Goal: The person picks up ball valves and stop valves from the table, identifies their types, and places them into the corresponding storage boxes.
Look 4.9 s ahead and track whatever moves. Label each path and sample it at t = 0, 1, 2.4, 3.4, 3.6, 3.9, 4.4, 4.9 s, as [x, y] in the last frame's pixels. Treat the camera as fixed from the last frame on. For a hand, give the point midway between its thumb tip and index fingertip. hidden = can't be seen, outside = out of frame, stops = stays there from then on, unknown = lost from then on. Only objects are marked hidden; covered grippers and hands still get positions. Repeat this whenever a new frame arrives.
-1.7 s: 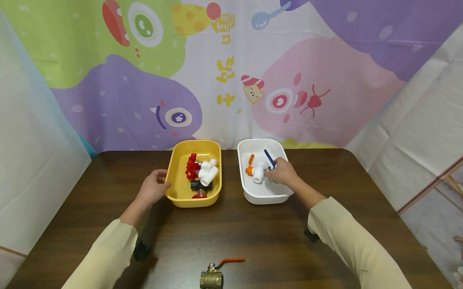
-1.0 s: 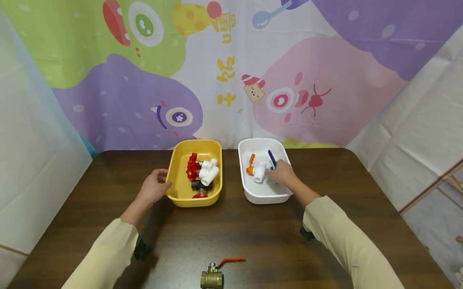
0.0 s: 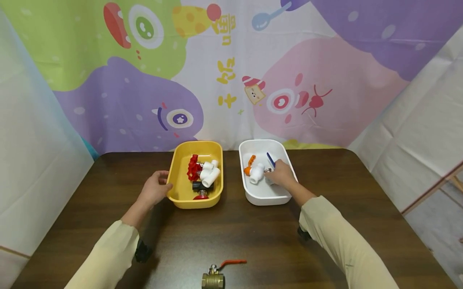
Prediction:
right hand: [267, 170] [266, 172] [266, 173] [260, 165] [256, 166] [250, 168] [238, 179] [228, 191]

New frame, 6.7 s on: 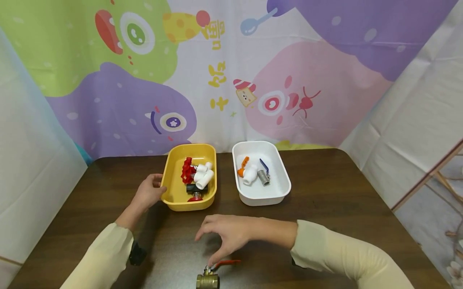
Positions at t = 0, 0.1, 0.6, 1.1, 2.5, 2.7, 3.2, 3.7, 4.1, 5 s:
brass ball valve with red handle: [208, 280] [208, 280] [208, 280] [207, 280] [208, 276] [208, 268] [214, 240] [226, 207] [238, 191] [254, 165]
right hand: [202, 245] [201, 248] [201, 264] [204, 270] [204, 273] [205, 265] [210, 239] [220, 208] [230, 193] [247, 165]

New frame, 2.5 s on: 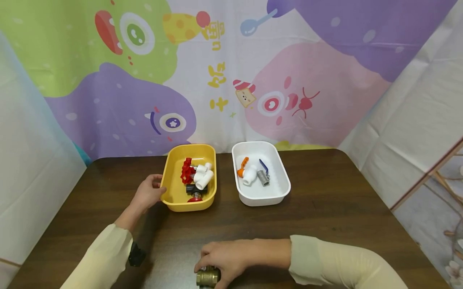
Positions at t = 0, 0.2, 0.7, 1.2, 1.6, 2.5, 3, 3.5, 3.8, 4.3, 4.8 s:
brass ball valve with red handle: [208, 276] [208, 268] [214, 241] [226, 207] [237, 191] [254, 165] [256, 159] stops
right hand: [204, 274] [205, 265] [209, 240] [220, 208] [230, 193] [247, 165] [250, 159] [252, 156] [253, 156] stops

